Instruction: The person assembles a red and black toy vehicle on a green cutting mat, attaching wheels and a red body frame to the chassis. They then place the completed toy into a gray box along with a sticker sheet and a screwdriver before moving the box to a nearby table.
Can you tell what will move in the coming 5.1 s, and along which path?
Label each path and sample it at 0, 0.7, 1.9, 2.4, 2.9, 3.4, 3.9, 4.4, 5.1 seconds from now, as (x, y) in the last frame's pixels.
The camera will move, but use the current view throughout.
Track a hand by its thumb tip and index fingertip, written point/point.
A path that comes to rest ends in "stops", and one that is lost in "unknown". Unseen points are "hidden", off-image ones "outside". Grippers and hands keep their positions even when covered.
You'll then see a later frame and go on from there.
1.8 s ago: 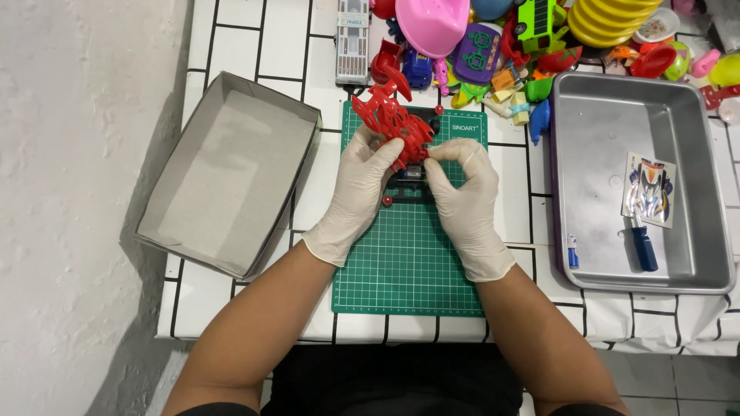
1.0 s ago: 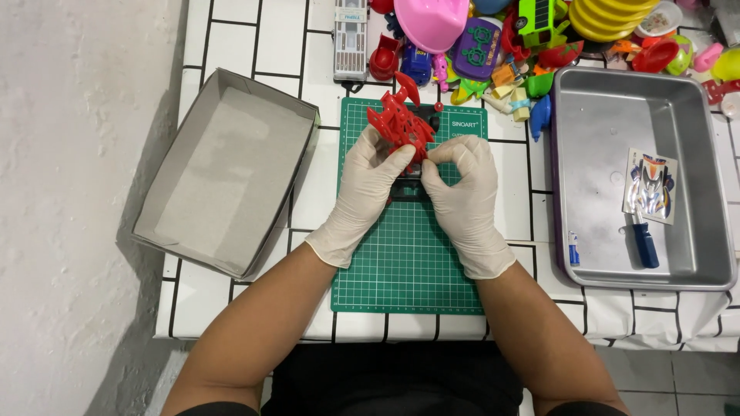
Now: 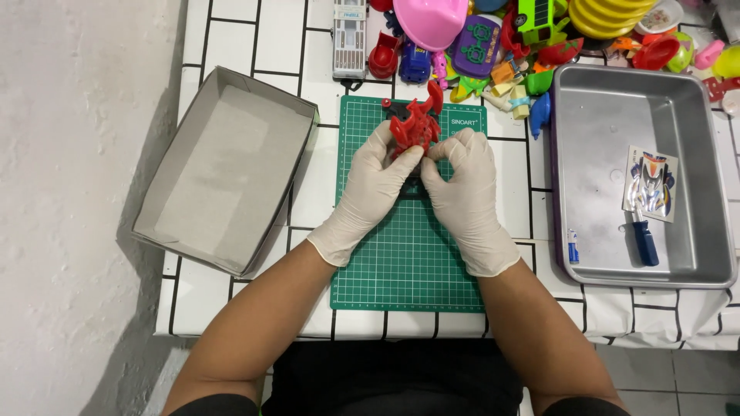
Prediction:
red toy car body shell: (416, 124) (393, 112) (398, 112) (403, 115) (450, 96) (476, 121) (469, 176) stops
left hand: (427, 147)/(421, 121) (399, 127)/(387, 107) (408, 137)/(395, 109) (412, 142)/(399, 113) (415, 159)/(408, 105) (414, 182)/(417, 130) (398, 176)/(420, 136) (403, 173)/(421, 132) (399, 163)/(410, 128)
right hand: (427, 158)/(430, 161) (400, 168)/(426, 114) (395, 174)/(427, 115) (394, 176)/(429, 112) (417, 157)/(477, 98) (442, 166)/(486, 121) (455, 221)/(493, 175) (454, 222)/(475, 179) (460, 224)/(485, 176)

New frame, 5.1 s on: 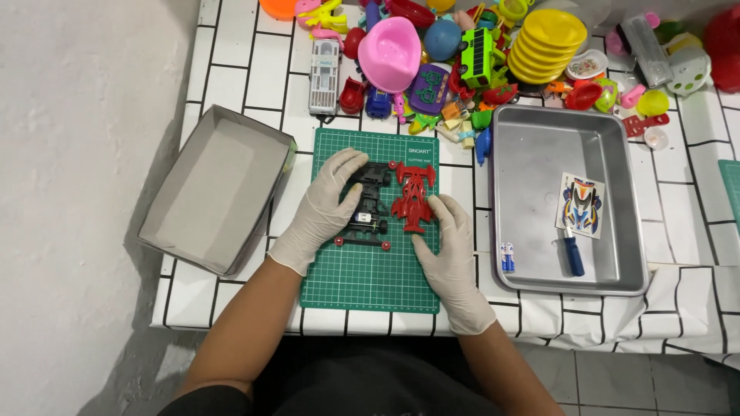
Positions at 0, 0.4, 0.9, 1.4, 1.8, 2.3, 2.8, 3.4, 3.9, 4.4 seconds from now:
black toy car chassis with wheels: (369, 203) (369, 203) (369, 203) (369, 203) (367, 208) (364, 196) (351, 178) (322, 163) (359, 186) (363, 189)
left hand: (359, 185)/(366, 157) (349, 181)/(359, 153) (349, 182)/(358, 154) (345, 186)/(344, 185) (363, 191)/(358, 190) (365, 188)/(359, 172) (353, 164)/(352, 140) (314, 151)/(316, 135) (350, 175)/(359, 158) (353, 170)/(372, 167)
right hand: (413, 237)/(431, 198) (382, 254)/(400, 207) (368, 257)/(369, 226) (369, 254)/(369, 227) (377, 246)/(378, 222) (380, 242)/(383, 219) (396, 235)/(414, 193) (402, 235)/(414, 200) (406, 231)/(422, 202) (409, 229)/(426, 202)

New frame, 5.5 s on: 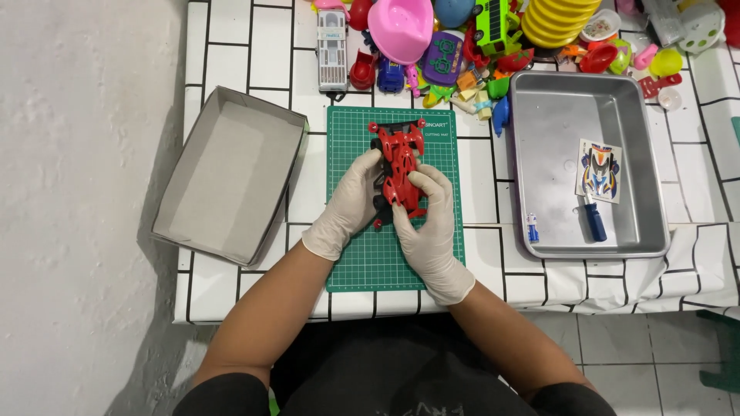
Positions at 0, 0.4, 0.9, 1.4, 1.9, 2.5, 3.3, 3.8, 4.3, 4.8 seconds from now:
red toy car body shell: (400, 169) (400, 167) (401, 167) (391, 162) (389, 163) (398, 165) (419, 169) (453, 163) (472, 168) (456, 168)
black toy car chassis with wheels: (390, 174) (390, 173) (391, 174) (390, 170) (388, 171) (397, 172) (416, 176) (450, 171) (469, 176) (453, 176)
gray cardboard box: (230, 176) (230, 176) (230, 176) (230, 176) (230, 176) (230, 176) (230, 176) (235, 167) (356, 173) (379, 176)
left hand: (383, 152)/(396, 135) (383, 151)/(403, 138) (382, 150)/(404, 140) (392, 156)/(391, 134) (393, 156)/(391, 138) (401, 167)/(400, 143) (411, 182)/(396, 148) (279, 200)/(272, 197) (408, 186)/(401, 187) (418, 177)/(409, 169)
right hand: (396, 199)/(413, 174) (395, 198)/(410, 173) (398, 196)/(411, 171) (385, 212)/(406, 155) (398, 203)/(398, 165) (414, 182)/(420, 156) (426, 184)/(427, 157) (463, 180)/(463, 158) (479, 190)/(480, 159) (468, 191)/(469, 164)

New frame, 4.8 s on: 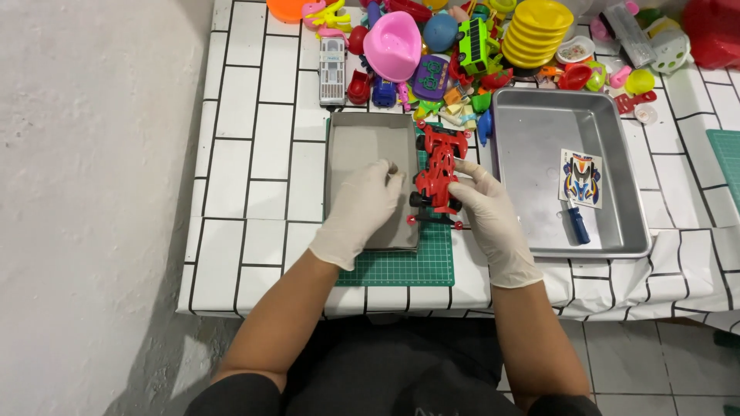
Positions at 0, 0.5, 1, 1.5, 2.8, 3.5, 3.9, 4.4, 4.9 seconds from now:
red toy car body shell: (439, 170) (370, 161) (370, 171) (370, 170) (376, 202) stops
black toy car chassis with wheels: (437, 178) (371, 169) (370, 179) (370, 178) (377, 211) stops
colorful sticker sheet: (580, 178) (580, 178) (580, 178) (580, 178) (580, 178) (581, 174) (591, 179) (539, 167) (387, 162)
left hand: (405, 178)/(397, 173) (368, 214)/(354, 149) (366, 217)/(358, 161) (365, 216)/(359, 160) (550, 190)/(566, 156) (549, 224)/(564, 207) (554, 222)/(568, 201) (520, 160)/(509, 167) (377, 160)/(372, 169)
right hand: (448, 188)/(450, 166) (370, 172)/(386, 158) (373, 181)/(384, 169) (377, 181)/(386, 168) (597, 195)/(596, 159) (580, 195)/(592, 144) (622, 161)/(611, 146) (572, 161)/(568, 132) (400, 198)/(406, 145)

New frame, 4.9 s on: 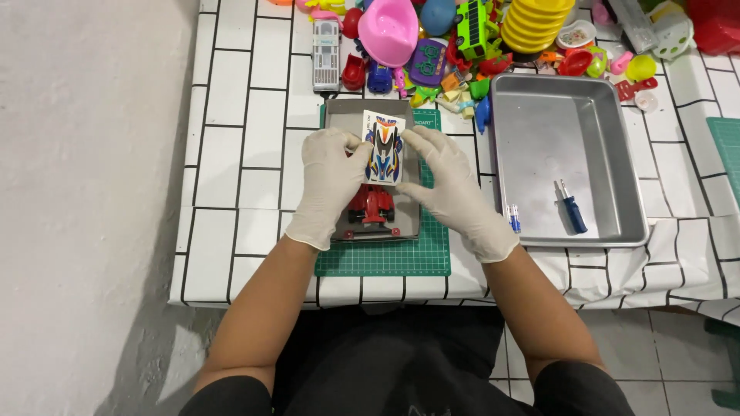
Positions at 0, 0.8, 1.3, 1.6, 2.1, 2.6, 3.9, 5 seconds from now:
red toy car body shell: (371, 203) (371, 203) (371, 203) (371, 203) (371, 203) (371, 203) outside outside
black toy car chassis with wheels: (371, 223) (371, 223) (371, 223) (371, 223) (371, 223) (371, 223) outside outside
gray cardboard box: (371, 171) (371, 167) (371, 168) (371, 168) (371, 171) (371, 176) outside outside
colorful sticker sheet: (383, 148) (387, 148) (387, 148) (387, 148) (387, 148) (387, 148) outside outside
left hand: (373, 146)/(367, 155) (340, 154)/(318, 120) (334, 188)/(319, 168) (336, 183)/(320, 168) (334, 175)/(322, 167) (336, 177)/(326, 175) outside outside
right hand: (396, 186)/(402, 130) (416, 182)/(421, 153) (419, 187)/(427, 190) (416, 186)/(423, 195) (417, 190)/(425, 196) (413, 192)/(424, 198) outside outside

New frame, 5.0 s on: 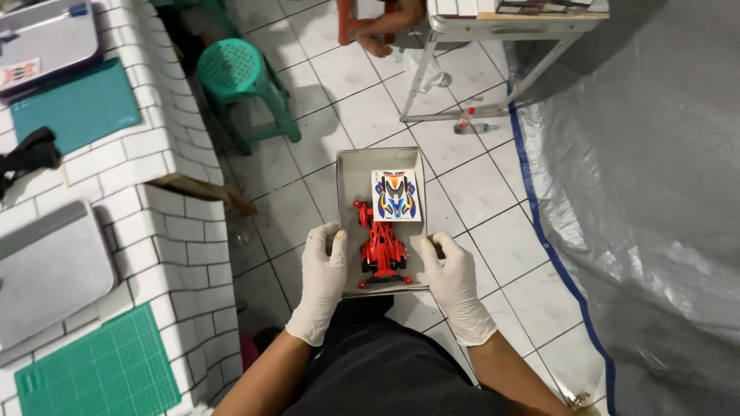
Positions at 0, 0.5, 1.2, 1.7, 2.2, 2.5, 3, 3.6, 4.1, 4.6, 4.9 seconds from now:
red toy car body shell: (382, 243) (449, 85) outside outside outside outside stops
black toy car chassis with wheels: (383, 253) (450, 92) outside outside outside outside stops
gray cardboard box: (383, 221) (451, 67) outside outside outside outside outside outside stops
colorful sticker sheet: (395, 195) (466, 53) outside outside outside outside outside outside outside stops
left hand: (341, 233)/(337, 229) (413, 73)/(409, 72) outside outside outside outside outside outside outside outside outside
right hand: (420, 244)/(422, 246) (479, 112)/(488, 108) outside outside outside outside outside outside outside outside outside

